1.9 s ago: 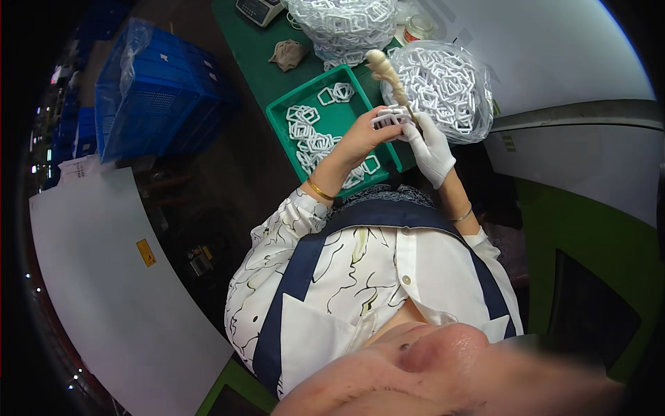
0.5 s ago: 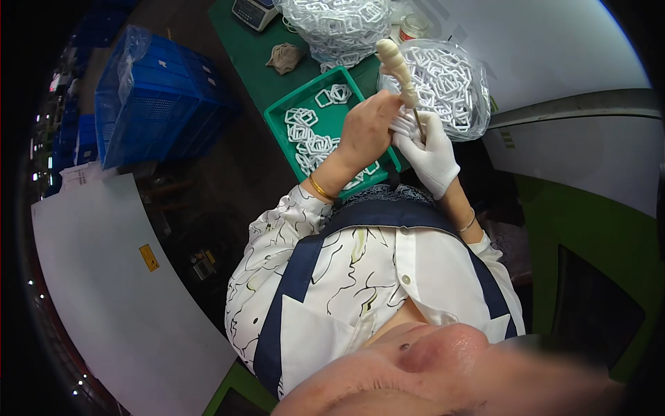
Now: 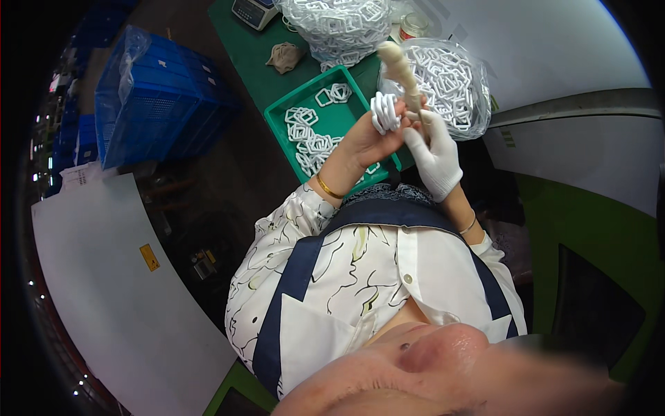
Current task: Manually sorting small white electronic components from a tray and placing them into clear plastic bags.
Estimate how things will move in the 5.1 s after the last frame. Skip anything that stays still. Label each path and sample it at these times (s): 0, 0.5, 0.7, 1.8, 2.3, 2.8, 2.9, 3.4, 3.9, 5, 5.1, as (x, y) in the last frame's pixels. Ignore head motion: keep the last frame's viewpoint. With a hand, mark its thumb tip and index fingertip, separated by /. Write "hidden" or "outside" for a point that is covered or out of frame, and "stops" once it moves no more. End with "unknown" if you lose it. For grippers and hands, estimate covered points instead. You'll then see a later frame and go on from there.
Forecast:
metal tool with cream tape-wrapped handle: (406, 82) (408, 68) (415, 67) (480, 95) (493, 115) (476, 96) (495, 90) (549, 91) (509, 97) (500, 94) (501, 95)
bunch of white plastic rings: (387, 112) (385, 114) (387, 112) (371, 61) hidden hidden hidden hidden hidden hidden hidden
clear plastic bag of white rings: (437, 87) (437, 87) (437, 87) (437, 87) (443, 91) (428, 91) (434, 91) (437, 81) (440, 100) (430, 101) (430, 101)
left hand: (396, 102)/(421, 97) (399, 104)/(416, 89) (403, 106)/(421, 89) (375, 51)/(384, 34) (411, 93)/(411, 54) (399, 59)/(390, 53) (410, 50)/(409, 53) (382, 18)/(388, 17) (420, 69)/(425, 46) (435, 122)/(448, 100) (421, 96)/(432, 72)
right hand: (408, 129)/(410, 119) (404, 125)/(415, 116) (408, 121)/(419, 112) (478, 135)/(466, 137) (487, 138)/(494, 141) (468, 118)/(468, 124) (480, 115)/(476, 119) (521, 109)/(507, 119) (496, 121)/(490, 127) (488, 121)/(483, 127) (488, 121)/(483, 128)

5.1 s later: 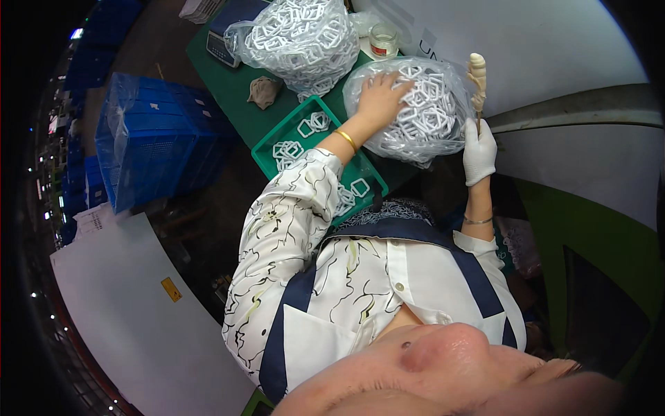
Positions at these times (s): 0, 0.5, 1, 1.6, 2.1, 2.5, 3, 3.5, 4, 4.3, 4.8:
metal tool with cream tape-wrapped handle: (478, 90) (481, 93) (477, 94) (468, 90) (479, 96) (491, 94) (486, 93) (486, 93) (399, 99) (407, 96) (375, 97)
bunch of white plastic rings: (316, 123) (316, 123) (316, 123) (316, 123) (320, 116) (325, 115) (329, 136) (342, 140) (345, 116) (356, 113) (390, 129)
left hand: (403, 105)/(409, 80) (424, 119)/(437, 95) (405, 127)/(408, 107) (416, 125)/(424, 115) (319, 123)/(317, 113) (330, 126)/(329, 111) (331, 135)/(327, 132) (337, 137)/(337, 131) (346, 114)/(348, 106) (359, 107)/(363, 100) (378, 125)/(385, 106)
right hand: (469, 119)/(466, 126) (473, 122)/(471, 129) (470, 122)/(469, 130) (465, 119)/(465, 126) (475, 124)/(477, 126) (485, 127)/(487, 126) (480, 124)/(482, 124) (478, 125)/(480, 124) (420, 134)/(418, 133) (410, 138)/(408, 134) (385, 140)/(389, 130)

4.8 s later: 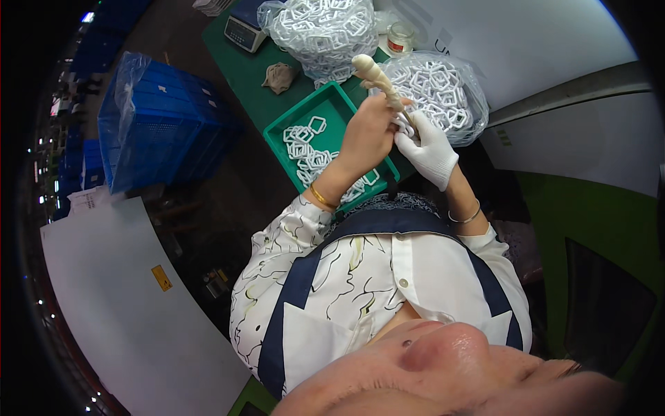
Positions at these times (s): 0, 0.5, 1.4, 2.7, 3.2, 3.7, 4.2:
metal tool with cream tape-wrapped handle: (389, 90) (407, 90) (448, 91) (418, 110) (432, 105) (448, 98) (472, 99)
bunch of white plastic rings: (403, 121) (384, 117) (389, 103) (393, 114) (395, 114) (396, 113) (377, 96)
left hand: (390, 119)/(398, 100) (389, 106)/(403, 98) (386, 98)/(400, 87) (392, 105)/(404, 94) (395, 110)/(407, 97) (395, 114)/(404, 96) (394, 87)/(408, 73)
right hand: (395, 135)/(400, 125) (404, 133)/(407, 123) (455, 127)/(450, 131) (436, 147)/(433, 154) (445, 142)/(439, 151) (456, 138)/(450, 146) (475, 138)/(466, 146)

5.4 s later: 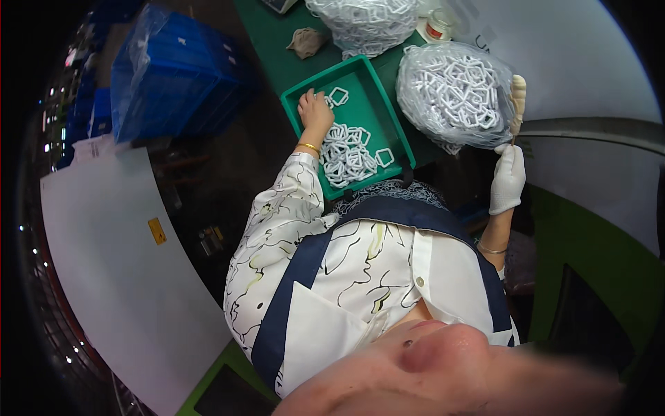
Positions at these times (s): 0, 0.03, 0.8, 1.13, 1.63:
metal tool with cream tape-wrapped handle: (516, 108) (517, 107) (497, 90) (504, 98) (500, 98)
cluster of white plastic rings: (320, 102) (323, 104) (352, 101) (350, 93) (358, 91)
left hand: (332, 104)/(326, 89) (330, 108)/(323, 93) (392, 144)/(375, 119) (373, 110)/(368, 93) (360, 98)/(359, 89)
right hand: (510, 146)/(498, 151) (509, 145)/(497, 150) (496, 134)/(487, 140) (501, 140)/(492, 145) (498, 139)/(489, 144)

